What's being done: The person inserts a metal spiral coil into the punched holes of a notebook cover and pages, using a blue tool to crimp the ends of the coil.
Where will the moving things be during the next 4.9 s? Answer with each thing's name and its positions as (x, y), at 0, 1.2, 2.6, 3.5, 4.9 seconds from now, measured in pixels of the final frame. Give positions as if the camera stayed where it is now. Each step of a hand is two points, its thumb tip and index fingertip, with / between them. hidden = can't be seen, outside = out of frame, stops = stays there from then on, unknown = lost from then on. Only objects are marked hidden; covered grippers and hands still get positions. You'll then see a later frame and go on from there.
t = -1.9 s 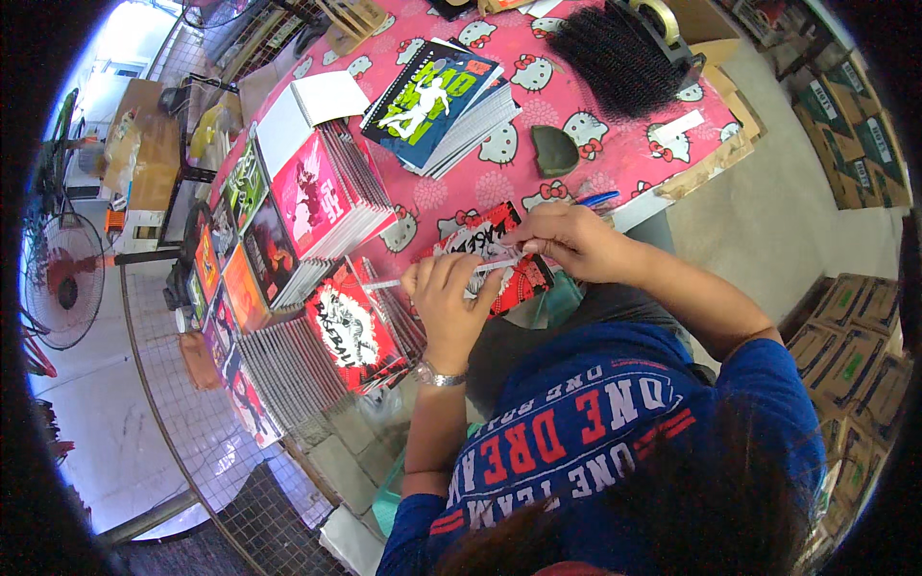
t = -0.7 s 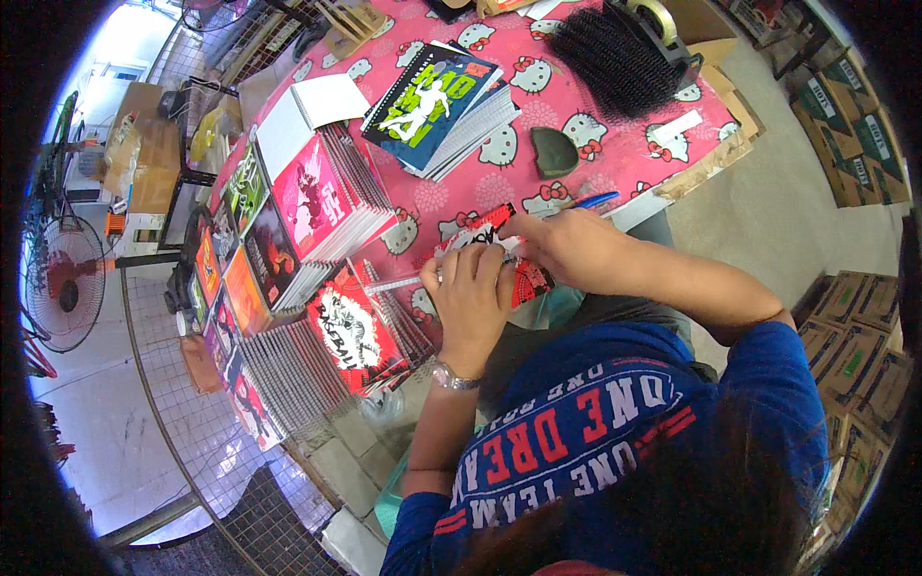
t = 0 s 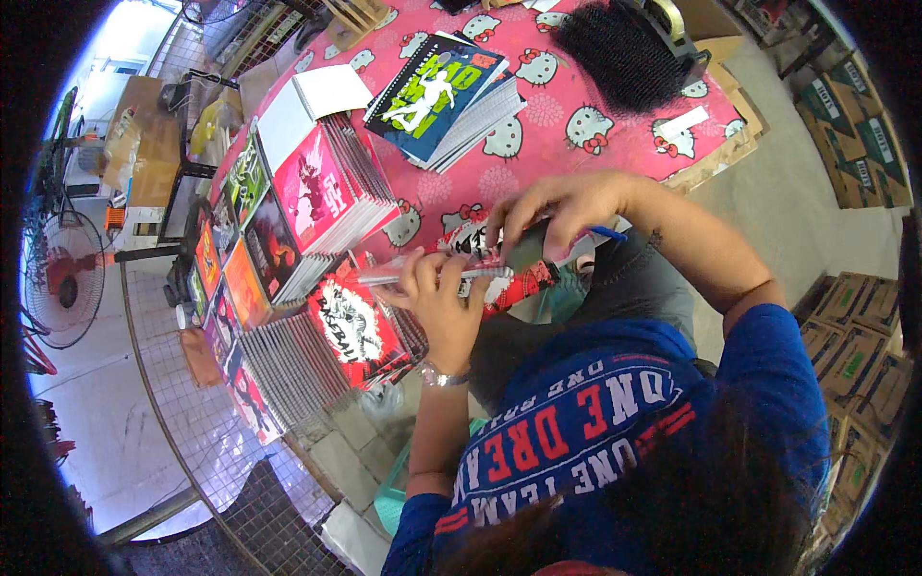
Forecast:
red baseball notebook: (439, 276) (444, 283) (449, 284) (472, 273) (460, 217)
dark green rubber pad: (530, 248) (503, 255) (449, 262) (429, 266) (548, 153)
blue-handled pliers: (605, 232) (605, 232) hidden hidden (440, 303)
black spiral coil: (511, 271) (562, 266) (501, 272) (497, 264) (432, 210)
left hand: (480, 278)/(463, 262) (501, 280)/(468, 271) (457, 286)/(428, 275) (425, 282)/(407, 276) (419, 288)/(409, 270)
right hand: (559, 265)/(506, 255) (543, 253)/(490, 257) (473, 265)/(442, 257) (457, 269)/(432, 264) (471, 315)/(445, 274)

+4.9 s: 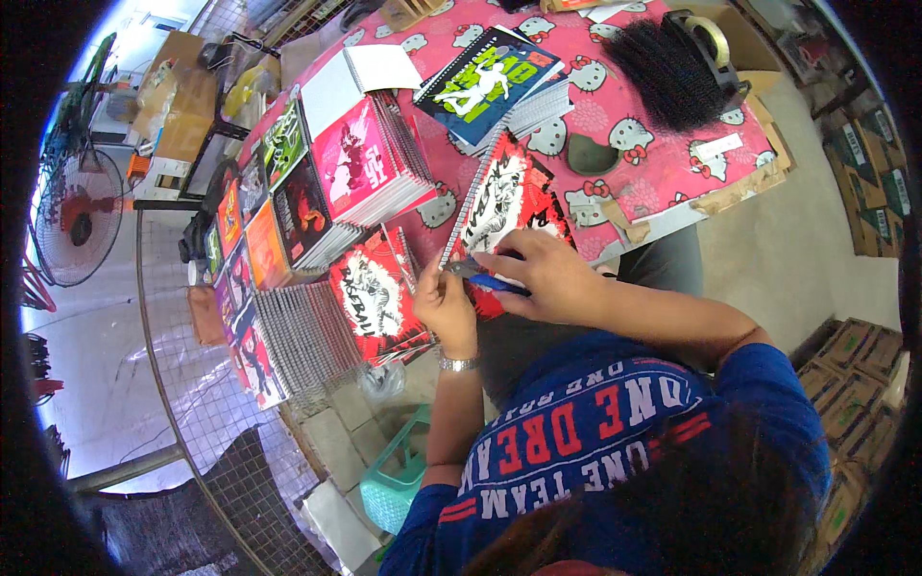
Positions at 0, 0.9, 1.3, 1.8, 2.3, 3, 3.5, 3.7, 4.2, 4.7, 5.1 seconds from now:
red baseball notebook: (497, 206) (384, 290) stops
red baseball notebook: (547, 228) (529, 250) (528, 242) (495, 256) (498, 258) (505, 257) (489, 261) (483, 262) (489, 265) (504, 271) (501, 262)
dark green rubber pad: (589, 154) (589, 154) (589, 154) (589, 154) (589, 154) (589, 154) (589, 154) (589, 154) (581, 154) (565, 238) (554, 241)
blue-handled pliers: (484, 276) (656, 196) stops
black spiral coil: hidden hidden (626, 68) (577, 239) (579, 245) (568, 249) (566, 253) (567, 250) (580, 261) (593, 268) (592, 265)
left hand: (448, 269)/(441, 250) (517, 216)/(517, 199) (503, 223)/(501, 212) (535, 265)/(525, 248) (538, 265)/(525, 255) (543, 259)/(528, 244) (551, 264)/(543, 244) (548, 266)/(549, 250) (557, 275)/(546, 255) (536, 283)/(513, 266) (546, 278)/(517, 257)
right hand: (500, 300)/(481, 256) (630, 89)/(634, 82) (628, 84)/(629, 81) (585, 250)/(569, 231) (595, 249)/(566, 241) (578, 262)/(564, 239) (580, 258)/(554, 221) (585, 257)/(549, 226) (572, 170)/(596, 149) (579, 267)/(554, 243) (573, 265)/(546, 238)

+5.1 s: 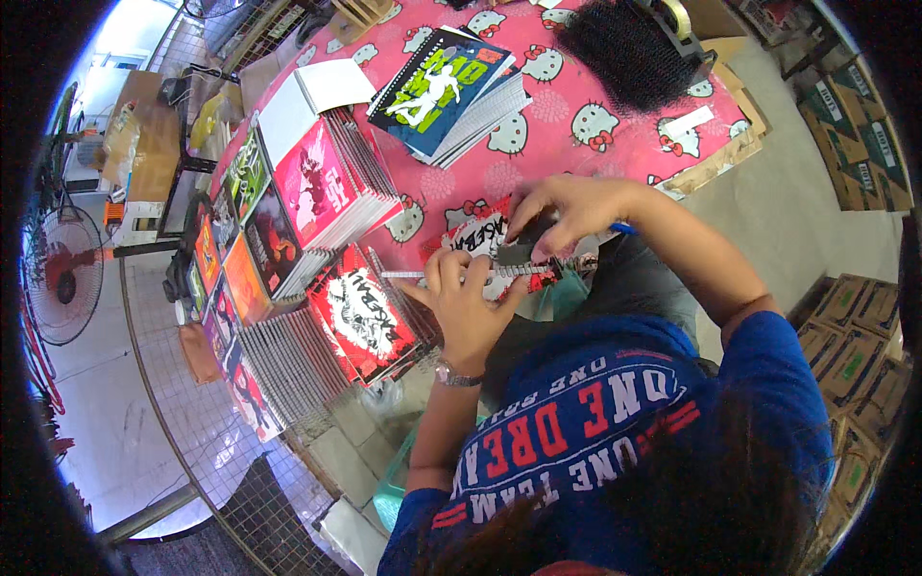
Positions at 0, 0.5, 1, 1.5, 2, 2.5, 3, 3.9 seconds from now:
red baseball notebook: (468, 274) (467, 274) (467, 278) (472, 276) (479, 271) (497, 270) (486, 231) (490, 218)
dark green rubber pad: (521, 245) (532, 261) (477, 257) (467, 260) (451, 255) (474, 265) (549, 133) (547, 134)
blue-handled pliers: (621, 228) (621, 228) (621, 228) (621, 228) (621, 228) (621, 228) (621, 228) (456, 299)
black spiral coil: (565, 264) (569, 261) (535, 269) (516, 267) (496, 262) (515, 267) (482, 217) (472, 205)
left hand: (520, 280)/(487, 263) (514, 282)/(483, 263) (470, 280)/(445, 268) (459, 283)/(437, 272) (434, 284)/(423, 275) (450, 276)/(435, 263) (440, 263)/(430, 253) (443, 283)/(435, 268)
right hand: (545, 266)/(515, 240) (571, 260)/(512, 259) (508, 266)/(474, 250) (495, 267)/(462, 246) (478, 248)/(437, 247) (499, 265)/(475, 255) (566, 169)/(558, 123) (488, 304)/(462, 265)

